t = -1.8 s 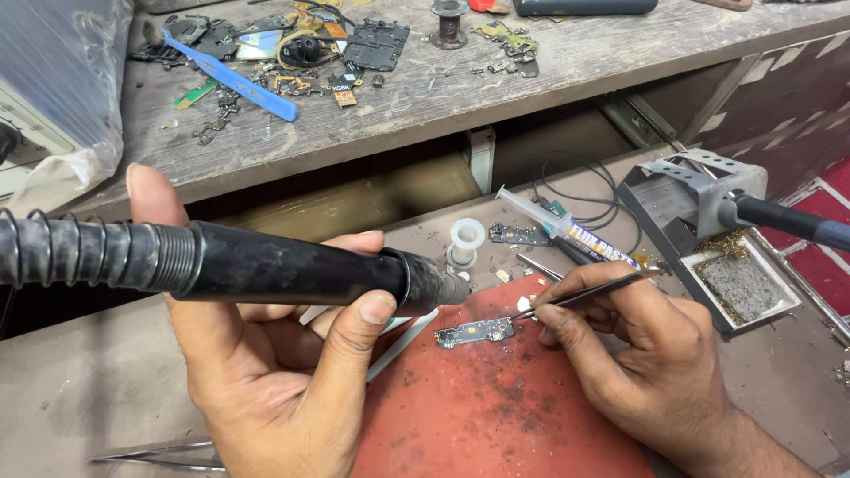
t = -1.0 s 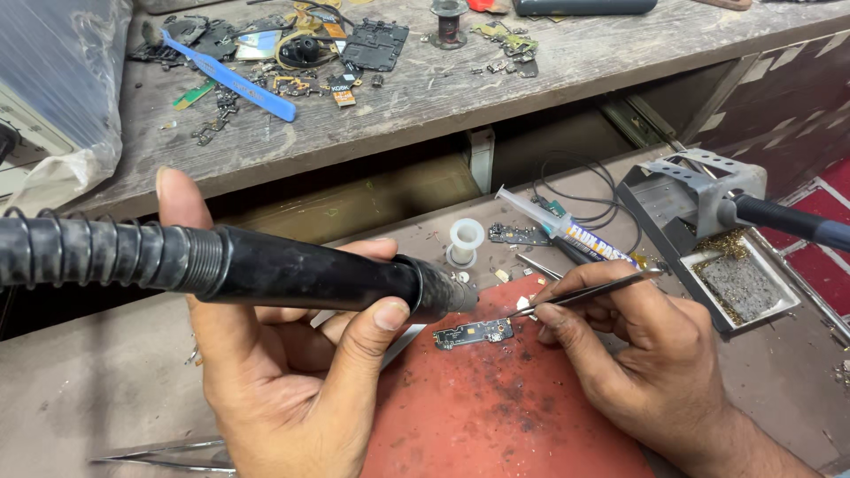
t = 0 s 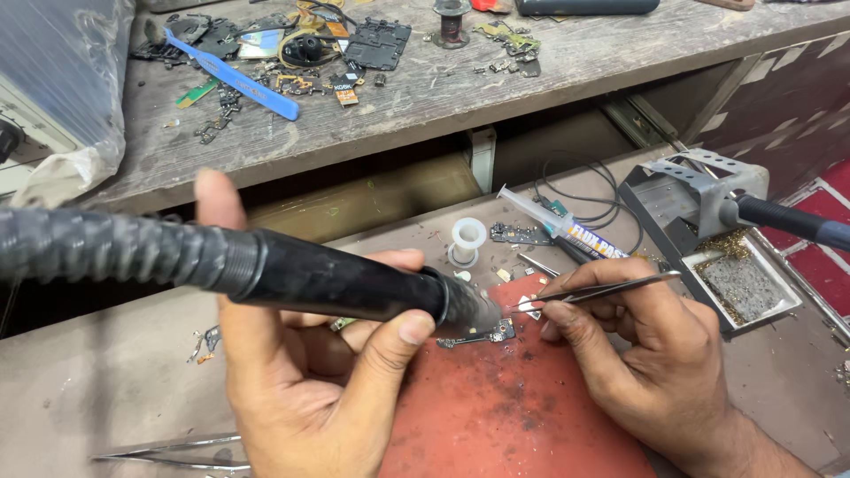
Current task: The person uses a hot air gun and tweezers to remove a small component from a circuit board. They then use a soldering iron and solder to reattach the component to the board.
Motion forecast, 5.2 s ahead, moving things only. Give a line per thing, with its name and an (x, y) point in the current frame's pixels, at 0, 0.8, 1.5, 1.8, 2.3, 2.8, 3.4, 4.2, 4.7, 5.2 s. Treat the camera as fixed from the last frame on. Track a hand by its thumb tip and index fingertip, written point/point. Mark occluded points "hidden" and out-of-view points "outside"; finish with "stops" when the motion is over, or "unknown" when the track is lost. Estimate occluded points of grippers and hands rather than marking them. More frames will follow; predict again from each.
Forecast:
black hot air gun: (345, 285) (298, 268) (252, 264) (307, 263) (342, 278) (353, 280) (231, 250) (144, 236) (154, 239) (124, 243)
straight metal tweezers: (595, 291) (608, 294) (617, 285) (621, 287) (611, 303) (595, 307) (605, 305) (542, 307) (540, 300) (450, 355)
small dark blue circuit board: (478, 335) (478, 335) (478, 335) (478, 335) (478, 335) (478, 335) (478, 335) (462, 332) (459, 334) (351, 360)
left hand: (417, 313)/(210, 203) (371, 291)/(150, 178) (338, 280)/(100, 174) (372, 290)/(178, 169) (406, 304)/(213, 199) (418, 305)/(236, 196) (330, 261)/(63, 160) (269, 260)/outside (276, 256)/outside (237, 263)/outside
right hand: (563, 308)/(570, 282) (565, 303)/(579, 275) (581, 295)/(597, 265) (577, 297)/(591, 268) (564, 312)/(573, 284) (558, 321)/(567, 297) (554, 315)/(568, 287) (519, 331)/(527, 308) (519, 325)/(524, 302) (427, 365)/(430, 349)

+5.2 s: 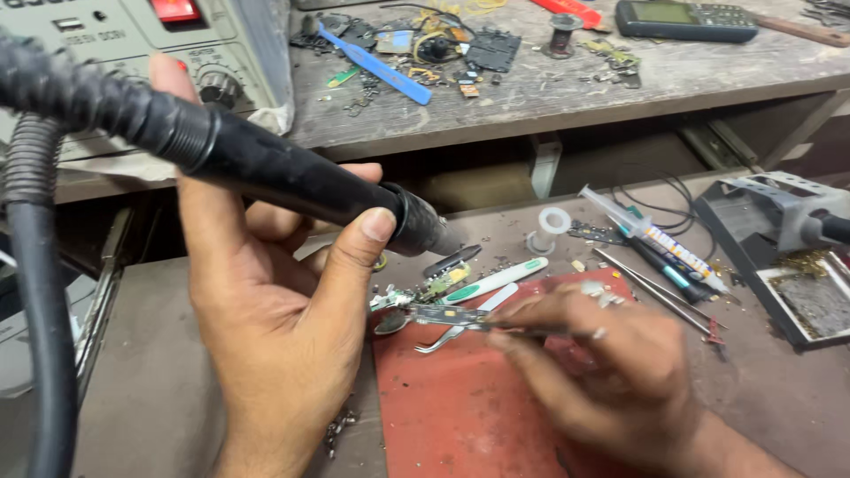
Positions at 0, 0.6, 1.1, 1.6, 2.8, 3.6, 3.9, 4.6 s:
black hot air gun: (299, 182) (282, 206) (247, 193) (199, 195) (349, 222) (396, 230) stops
straight metal tweezers: (531, 328) (541, 264) (550, 209) (463, 269) (570, 283) (572, 334) (601, 363) (600, 363)
small dark blue circuit board: (448, 316) (391, 305) (340, 295) (340, 295) (340, 295) hidden hidden hidden
small yellow-green circuit board: (445, 280) (445, 280) (445, 280) (408, 296) (538, 325) (540, 335) (551, 350) (548, 350)
left hand: (384, 211)/(179, 94) (355, 233)/(157, 127) (326, 219)/(126, 114) (280, 224)/(80, 129) (422, 257)/(262, 123) (467, 272)/(315, 127) (464, 267)/(311, 126) (465, 269)/(318, 129)
right hand: (506, 336)/(515, 319) (392, 384)/(375, 355) (498, 222)/(490, 210) (447, 285)/(420, 264) (564, 314)/(551, 292) (589, 333)/(581, 314) (613, 366)/(592, 345) (606, 362)/(577, 328)

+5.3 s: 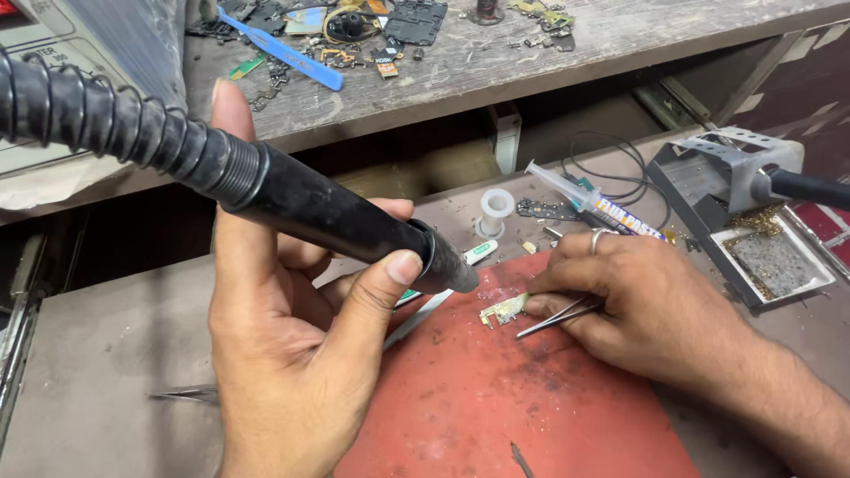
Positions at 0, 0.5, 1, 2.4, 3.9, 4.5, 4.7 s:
black hot air gun: (329, 216) (338, 209) (332, 219) (418, 210) (430, 215) (414, 215) (424, 213)
straight metal tweezers: (568, 315) (593, 254) (644, 265) stops
blue-handled soldering iron: (818, 190) (818, 190) (818, 190) outside outside outside outside
left hand: (411, 260)/(232, 113) (418, 251)/(237, 98) (416, 238)/(306, 164) (467, 217)/(445, 193) (489, 227)/(458, 197) (475, 233)/(436, 199) (484, 227)/(428, 178)
right hand: (547, 317)/(537, 295) (608, 264)/(609, 240) (742, 243)/(756, 251) outside (836, 208)/(821, 201) outside/(846, 199) outside/(837, 203)

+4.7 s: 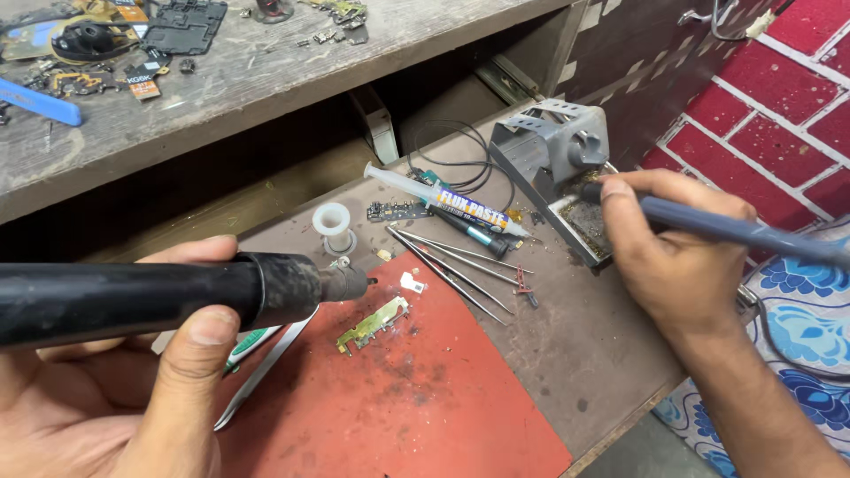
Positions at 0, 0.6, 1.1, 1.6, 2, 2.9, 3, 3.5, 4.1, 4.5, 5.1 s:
black hot air gun: (122, 299) (96, 301) (103, 306) (89, 323) (83, 334) (124, 347) (120, 349) (123, 350) (128, 348) (129, 347) (116, 345)
blue-handled soldering iron: (711, 224) (756, 222) (634, 250) (575, 317) (567, 311) (571, 325) (569, 325) (568, 326) (570, 327) (570, 328) (563, 336)
left hand: (220, 293)/(131, 252) (194, 289)/(87, 261) (240, 309)/outside (222, 320)/outside (215, 333)/outside (245, 354)/outside (243, 353)/outside (248, 358)/outside (251, 355)/outside (248, 355)/outside (237, 352)/outside
right hand: (619, 178)/(611, 177) (710, 190)/(664, 203) (578, 244)/(543, 238) (470, 328)/(462, 317) (468, 327)/(456, 319) (468, 336)/(456, 319) (468, 336)/(457, 322) (466, 337)/(455, 323) (468, 337)/(457, 323) (468, 338)/(457, 323) (460, 350)/(451, 331)

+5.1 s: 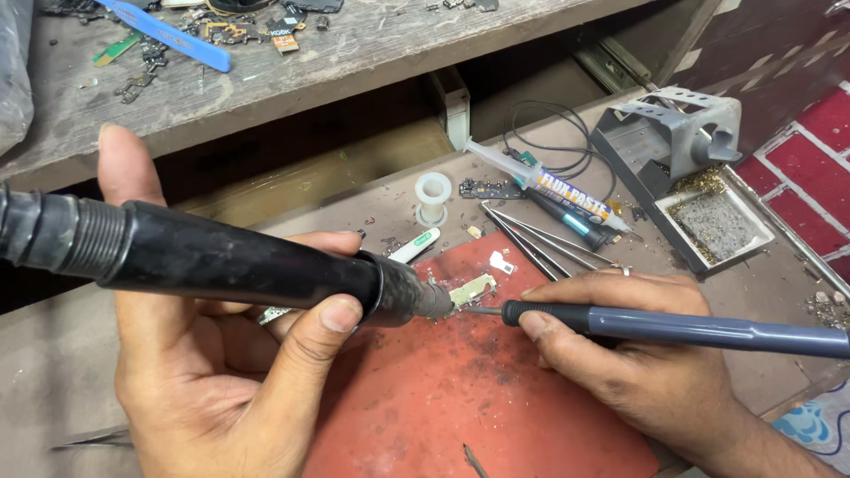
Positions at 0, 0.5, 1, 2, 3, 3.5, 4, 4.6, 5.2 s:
black hot air gun: (250, 266) (254, 269) (253, 268) (213, 270) (192, 269) (199, 269) (211, 268) (229, 272) (231, 273)
blue-handled soldering iron: (661, 327) (658, 328) (657, 328) (667, 315) (641, 277) (665, 299) (653, 241) (646, 268) (642, 276)
left hand: (349, 290)/(123, 157) (354, 289)/(126, 154) (347, 289)/(120, 157) (325, 286)/(77, 185) (312, 283)/(56, 185) (315, 285)/(45, 182) (325, 283)/(57, 176) (333, 292)/(92, 193) (337, 289)/(90, 182)
right hand: (538, 327)/(529, 307) (534, 329)/(528, 309) (531, 327)/(525, 308) (546, 312)/(536, 294) (518, 303)/(507, 279) (538, 299)/(526, 269) (530, 259)/(520, 254) (529, 284)/(522, 270) (521, 294)/(517, 278)

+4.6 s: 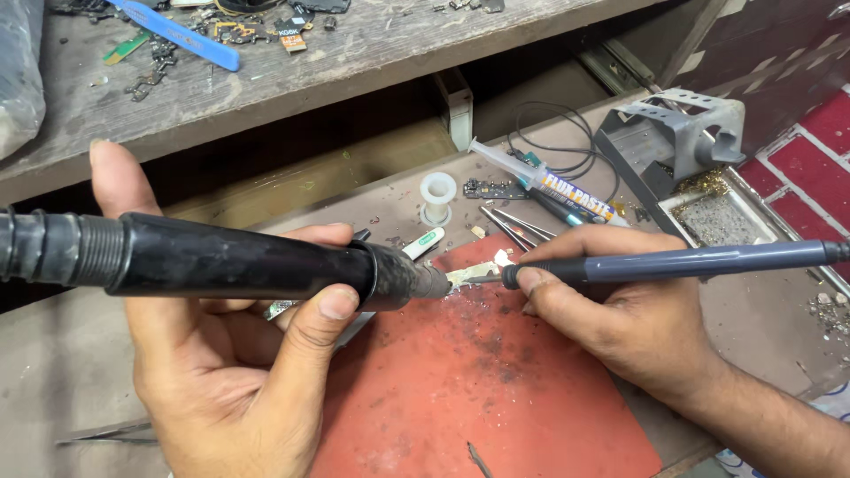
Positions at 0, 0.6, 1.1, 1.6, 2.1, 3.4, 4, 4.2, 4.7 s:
black hot air gun: (246, 266) (248, 266) (248, 266) (247, 264) (245, 265) (227, 264) stops
blue-handled soldering iron: (651, 266) (647, 273) (647, 275) (644, 278) (647, 277) (656, 279) (654, 276) (656, 280) (642, 283)
left hand: (347, 286)/(114, 188) (351, 282)/(113, 177) (351, 278)/(109, 171) (343, 280)/(109, 174) (348, 279)/(102, 171) (332, 275)/(79, 175) (336, 276)/(88, 178) (334, 271)/(75, 168) (334, 279)/(81, 172)
right hand: (535, 281)/(528, 267) (527, 291)/(523, 275) (526, 290)/(523, 272) (523, 290)/(522, 273) (527, 288)/(523, 271) (536, 278)/(531, 267) (532, 282)/(528, 270) (532, 284)/(528, 270) (521, 292)/(517, 272)

